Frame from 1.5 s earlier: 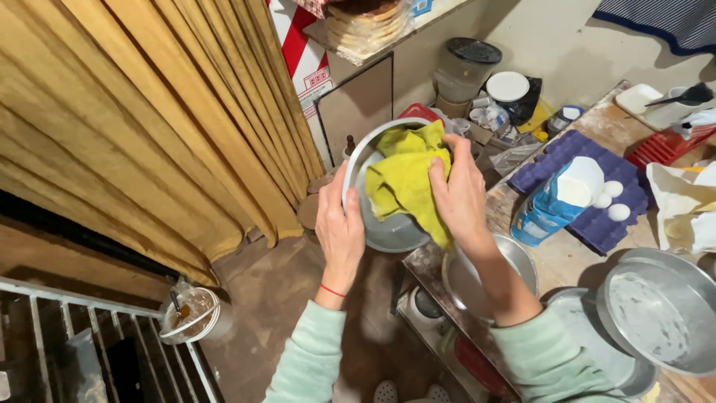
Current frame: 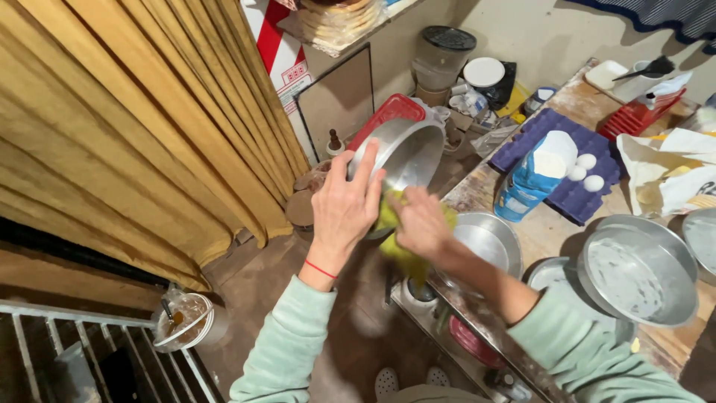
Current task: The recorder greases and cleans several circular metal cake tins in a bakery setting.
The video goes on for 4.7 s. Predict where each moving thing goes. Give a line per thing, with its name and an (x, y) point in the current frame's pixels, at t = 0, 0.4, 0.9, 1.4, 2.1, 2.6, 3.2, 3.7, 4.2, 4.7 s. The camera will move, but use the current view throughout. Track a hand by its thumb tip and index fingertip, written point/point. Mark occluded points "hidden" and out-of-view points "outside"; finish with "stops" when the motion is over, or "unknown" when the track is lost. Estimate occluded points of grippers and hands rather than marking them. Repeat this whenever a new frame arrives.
round metal cake tin: (398, 170) (395, 163) (409, 173) (395, 194) (341, 163) (451, 229) (528, 297) (700, 350) outside outside
yellow-green cleaning cloth: (409, 235) (393, 207) (420, 205) (454, 171) (452, 174) (459, 191) (468, 212) stops
piece of butter: (635, 345) (635, 345) hidden hidden hidden hidden (615, 361) outside outside outside
left hand: (381, 174)/(374, 142) (356, 172)/(350, 145) (365, 174)/(361, 146) (383, 183)/(377, 155) (291, 173)/(282, 147) (399, 199)/(410, 204) (481, 251)/(480, 243) (652, 308)/(660, 282) outside outside
right hand: (405, 223)/(392, 194) (405, 191)/(398, 161) (380, 219)/(364, 202) (421, 185)/(413, 161) (457, 184)/(446, 167) (626, 286)/(633, 287) (585, 367)/(606, 353) outside outside outside

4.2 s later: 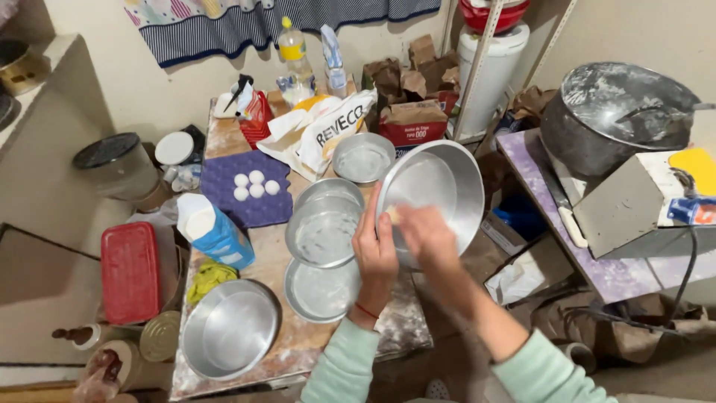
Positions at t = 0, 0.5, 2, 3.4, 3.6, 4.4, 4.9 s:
piece of butter: (394, 214) (426, 185) (423, 183) (442, 176) (424, 212) (431, 150) (420, 184)
left hand: (381, 214)/(378, 184) (382, 212)/(377, 185) (397, 209)/(390, 179) (391, 197)/(385, 167) (387, 194)/(383, 164) (389, 196)/(386, 167) (382, 190)/(381, 164)
right hand: (406, 221)/(403, 205) (428, 190)/(427, 177) (419, 190)/(425, 173) (449, 186)/(447, 178) (427, 220)/(431, 211) (432, 159)/(438, 152) (426, 192)/(428, 183)

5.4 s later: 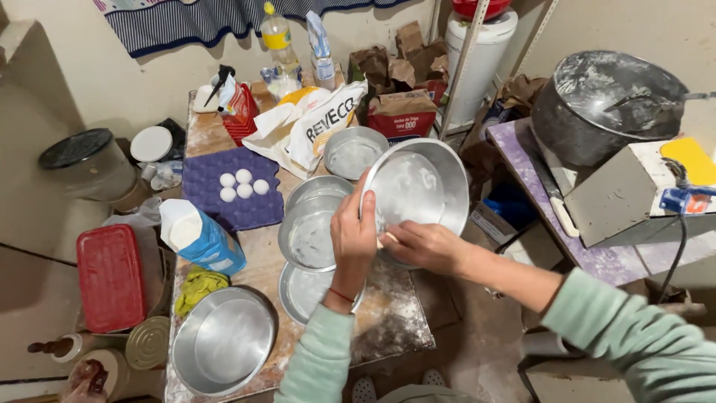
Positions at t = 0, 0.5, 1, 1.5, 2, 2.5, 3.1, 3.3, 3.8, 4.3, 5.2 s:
round metal cake tin: (415, 200) (418, 220) (408, 219) (403, 205) (398, 204) (403, 204) (407, 209) (410, 211) (403, 232) (400, 230) (388, 241)
piece of butter: (384, 240) (437, 180) (431, 176) (392, 243) (412, 181) (392, 219) (406, 177) (383, 190) (373, 259) (380, 261) (406, 226)
left hand: (368, 194)/(370, 172) (374, 192)/(376, 173) (375, 203)/(374, 176) (378, 203)/(372, 180) (368, 211)/(360, 184) (369, 215)/(361, 188) (389, 225)/(378, 194) (375, 216)/(367, 186) (367, 200)/(371, 179) (360, 198)/(364, 179) (360, 209)/(365, 188)
right hand: (403, 245)/(387, 233) (447, 204)/(434, 206) (435, 203)/(426, 197) (392, 246)/(401, 241) (414, 185)/(416, 177) (392, 226)/(394, 213) (414, 167)/(411, 166) (380, 197)/(382, 182) (404, 272)/(378, 271) (396, 264)/(373, 253) (430, 262)/(421, 262)

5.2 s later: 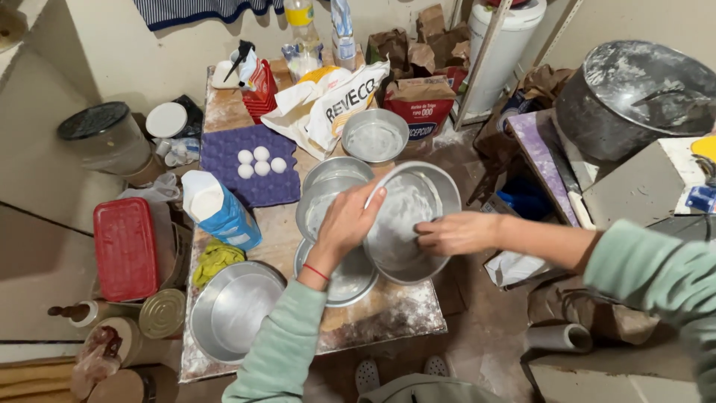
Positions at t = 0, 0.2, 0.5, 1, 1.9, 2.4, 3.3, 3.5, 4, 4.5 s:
round metal cake tin: (412, 223) (410, 243) (407, 231) (409, 215) (424, 293) stops
round metal cake tin: (239, 312) (239, 312) (239, 312) (239, 312) (239, 312) (175, 305) (44, 302) outside outside outside
piece of butter: (423, 211) (428, 204) (424, 191) (384, 250) (454, 267) (417, 266) (317, 264) (310, 244) (296, 221) (276, 281)
left hand: (381, 191)/(386, 170) (390, 200)/(399, 185) (386, 207)/(387, 185) (373, 217)/(370, 191) (396, 304)/(386, 293) (252, 311)/(253, 303) (214, 277)/(215, 286) (195, 264)/(207, 245) (164, 261)/(187, 241) (5, 352)/(48, 316)
right hand: (445, 248)/(436, 248) (448, 224)/(435, 218) (435, 207)/(419, 193) (385, 260)/(384, 256) (456, 269)/(455, 266) (414, 274)/(415, 268) (308, 269)/(307, 267) (296, 253)/(295, 246) (269, 236)/(272, 219) (276, 283)/(270, 275)

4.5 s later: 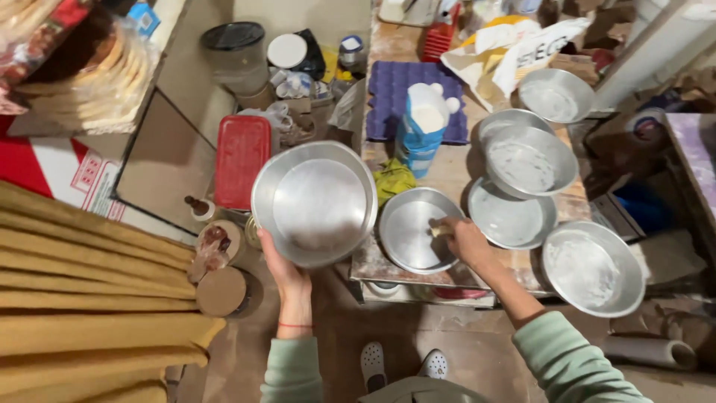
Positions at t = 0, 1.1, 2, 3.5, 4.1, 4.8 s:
round metal cake tin: (314, 204) outside (59, 305) (69, 335) (110, 311) outside
yellow-green cleaning cloth: (393, 179) (295, 236) (276, 246) (257, 261) (305, 254) (363, 204)
piece of butter: (436, 229) (424, 258) stops
left hand: (258, 233)/(274, 211) (227, 238)/(200, 208) (193, 224)/(195, 182) (232, 224)/(235, 190) (234, 222)/(227, 185) (191, 252)/(186, 221)
right hand: (446, 232)/(440, 223) (291, 180)/(295, 178) (291, 246)/(239, 244) (270, 211)/(241, 181) (324, 245)/(298, 235) (431, 217)/(423, 210)

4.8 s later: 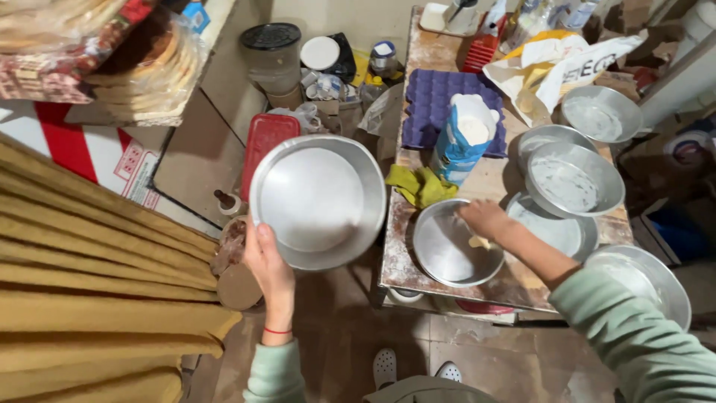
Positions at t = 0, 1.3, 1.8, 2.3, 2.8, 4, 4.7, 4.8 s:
round metal cake tin: (318, 201) (482, 214) (407, 203) (381, 210) (374, 216) outside outside outside
piece of butter: (479, 242) (488, 199) (505, 223) (454, 235) (455, 233) (577, 281) hidden hidden
left hand: (262, 227)/(254, 200) (418, 214)/(421, 189) (361, 215)/(363, 202) (325, 227)/(327, 206) (318, 236)/(318, 212) (669, 257)/(672, 238) outside outside
right hand: (468, 220)/(460, 213) (485, 205)/(484, 189) (499, 229)/(492, 219) (453, 238)/(454, 230) (455, 237)/(457, 231) outside outside outside

